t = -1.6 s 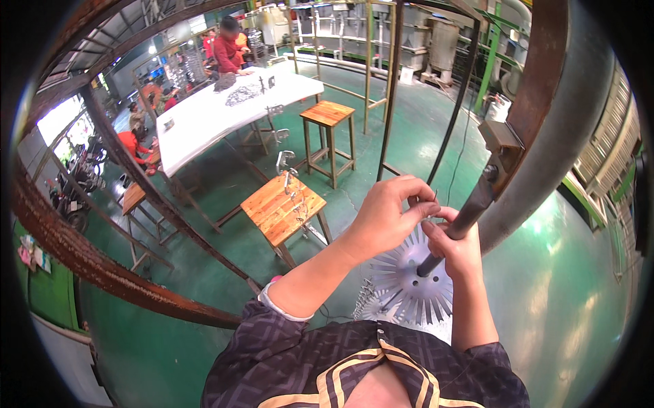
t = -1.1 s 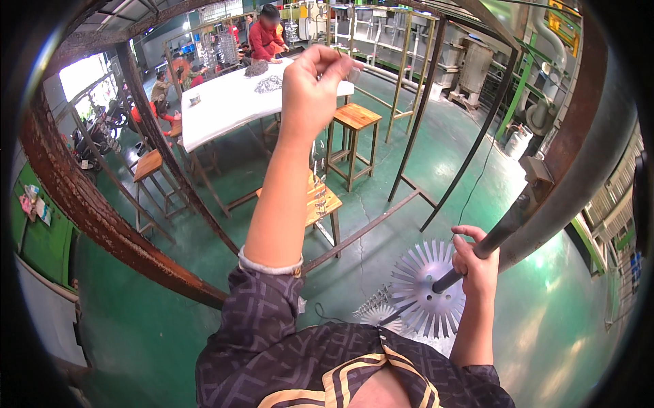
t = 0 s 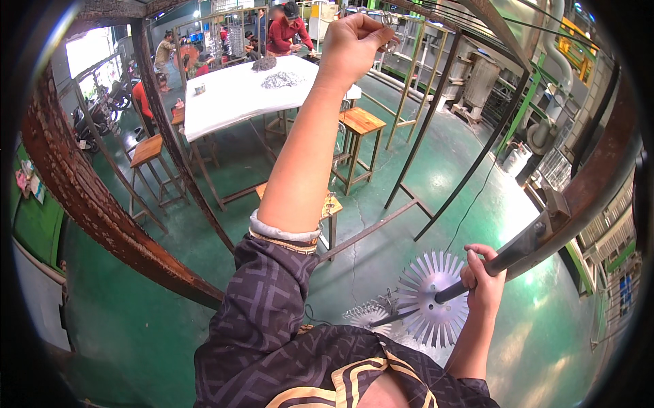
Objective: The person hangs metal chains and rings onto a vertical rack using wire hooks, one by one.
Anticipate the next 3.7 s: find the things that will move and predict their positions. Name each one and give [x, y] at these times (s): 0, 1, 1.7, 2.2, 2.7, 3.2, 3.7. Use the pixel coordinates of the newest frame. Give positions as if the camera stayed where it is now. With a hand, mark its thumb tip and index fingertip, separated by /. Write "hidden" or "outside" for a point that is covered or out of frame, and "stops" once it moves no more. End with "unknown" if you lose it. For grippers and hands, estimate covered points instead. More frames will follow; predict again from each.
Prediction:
metal pole rack with two slotted discs: [438, 298] [439, 296] [442, 297] [451, 291] [458, 285] [457, 290] [452, 290]
wire string of metal buckles: hidden [334, 160] [316, 130] [306, 193] [336, 265] [377, 300] [379, 306]
left hand: [393, 31]/[389, 31] outside outside [308, 82]/[308, 72] [350, 221]/[353, 214] [398, 285]/[406, 282] [400, 292]/[408, 289]
right hand: [471, 253]/[470, 249] [473, 251]/[471, 248] [477, 252]/[475, 248] [495, 236]/[489, 230] [513, 227]/[501, 215] [518, 229]/[502, 215] [518, 223]/[500, 210]

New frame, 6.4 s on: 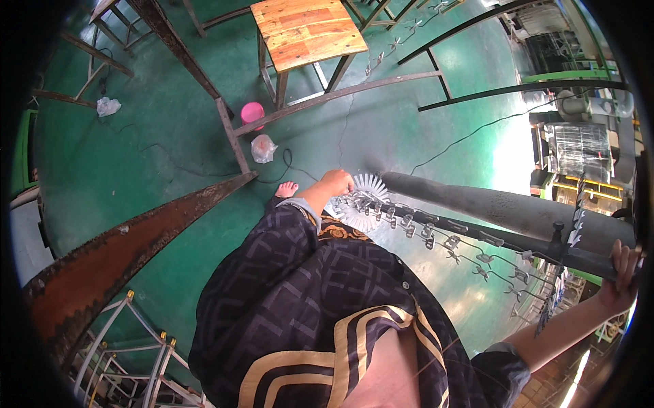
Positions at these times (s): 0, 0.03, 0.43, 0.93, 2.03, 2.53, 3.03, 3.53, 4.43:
metal pole rack with two slotted discs: [557, 252] [558, 252] [558, 257] [556, 256] [543, 252] [541, 265] [539, 271] stops
wire string of metal buckles: [419, 228] [420, 228] [433, 243] [431, 237] [439, 245] hidden hidden hidden hidden
wire string of metal buckles: [411, 31] [411, 31] [411, 31] [411, 31] [411, 31] outside hidden hidden hidden
left hand: [345, 193]/[350, 190] [346, 193]/[351, 190] [344, 188]/[346, 186] [337, 180]/[337, 180] [334, 152]/[334, 149] [401, 95]/[397, 89] unknown

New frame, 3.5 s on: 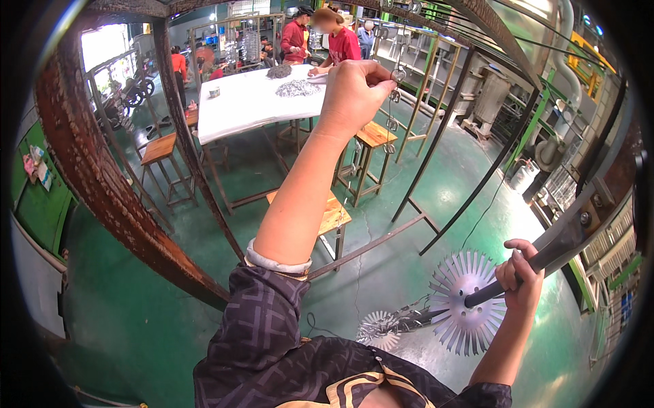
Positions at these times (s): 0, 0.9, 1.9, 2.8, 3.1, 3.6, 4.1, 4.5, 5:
metal pole rack with two slotted discs: [469, 302] [466, 302] [464, 299] [456, 294] [453, 293] [447, 297] [448, 296] stops
wire string of metal buckles: [394, 98] [366, 85] [337, 145] [384, 294] [391, 305] [382, 310] [380, 309] [391, 306] hidden
left hand: [393, 84]/[389, 81] [366, 29]/[365, 28] [356, 36]/[355, 40] [395, 280]/[399, 278] [403, 296]/[407, 294] [404, 300]/[408, 297] [403, 298]/[407, 295] [397, 286]/[403, 281] [352, 16]/[350, 18]
right hand: [517, 253]/[509, 245] [514, 254]/[506, 247] [513, 249]/[504, 241] [519, 246]/[502, 232] [518, 248]/[500, 232] [522, 248]/[500, 225] [524, 243]/[502, 220] [517, 241]/[499, 225] [508, 252]/[497, 240]

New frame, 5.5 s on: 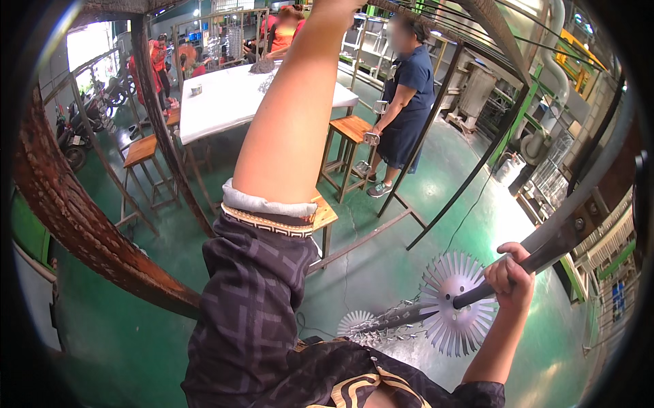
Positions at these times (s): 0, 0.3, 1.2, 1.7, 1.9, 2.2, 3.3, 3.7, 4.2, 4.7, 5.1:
metal pole rack with two slotted discs: [458, 302] [456, 302] [446, 296] [430, 281] [421, 275] [415, 270] [420, 282] stops
left hand: outside [352, 26]/[350, 26] [357, 172]/[356, 172] [359, 167]/[355, 168] [364, 181]/[359, 178] [361, 183]/[357, 179] [370, 184]/[364, 184] [370, 185]/[364, 185] [373, 186]/[369, 184] [370, 184]/[366, 183] [364, 176]/[357, 177]
right hand: [510, 262]/[501, 250] [507, 262]/[498, 251] [494, 256]/[485, 245] [464, 235]/[453, 218] [449, 231]/[439, 211] [442, 227]/[432, 209] [445, 236]/[435, 221] [445, 237]/[437, 221] stops

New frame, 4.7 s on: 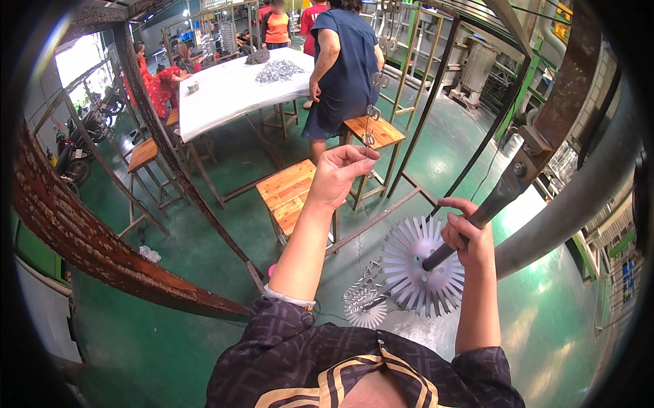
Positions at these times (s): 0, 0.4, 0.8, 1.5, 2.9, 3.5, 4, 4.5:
metal pole rack with two slotted discs: [427, 265] [427, 264] [425, 264] [421, 265] [383, 227] [376, 226] [373, 232] [370, 233]
left hand: [369, 165]/[365, 164] [362, 157]/[354, 158] [366, 164]/[358, 165] [357, 156]/[352, 156] [367, 157]/[363, 155] [370, 155]/[366, 153] [367, 166]/[363, 161] [367, 166]/[363, 159]
right hand: [450, 218]/[442, 204] [450, 219]/[443, 204] [450, 220]/[442, 205] [442, 216]/[432, 202] [394, 187]/[385, 149] [387, 185]/[379, 147] [384, 191]/[376, 153] [382, 189]/[374, 158]

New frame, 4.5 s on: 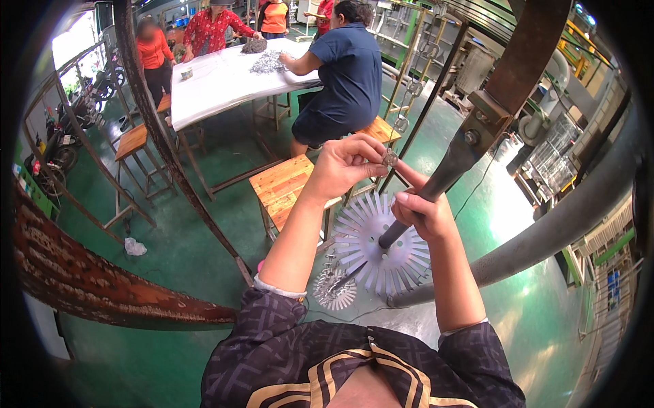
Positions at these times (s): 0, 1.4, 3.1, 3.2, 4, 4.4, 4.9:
metal pole rack with two slotted discs: [384, 242] [389, 243] [396, 251] [396, 251] [398, 253] stops
wire string of metal buckles: [413, 90] [421, 97] [423, 100] [423, 101] [422, 100] [420, 99] [430, 76]
left hand: [384, 172]/[381, 165] [382, 184]/[386, 174] [387, 179]/[386, 166] [387, 180]/[386, 168] [391, 198]/[388, 187] [384, 203]/[383, 191] outside
right hand: [401, 198]/[390, 164] [401, 179]/[398, 177] [399, 185]/[400, 182] [399, 186]/[400, 183] [402, 187]/[400, 187] [400, 187]/[399, 187] [397, 189]/[395, 189]

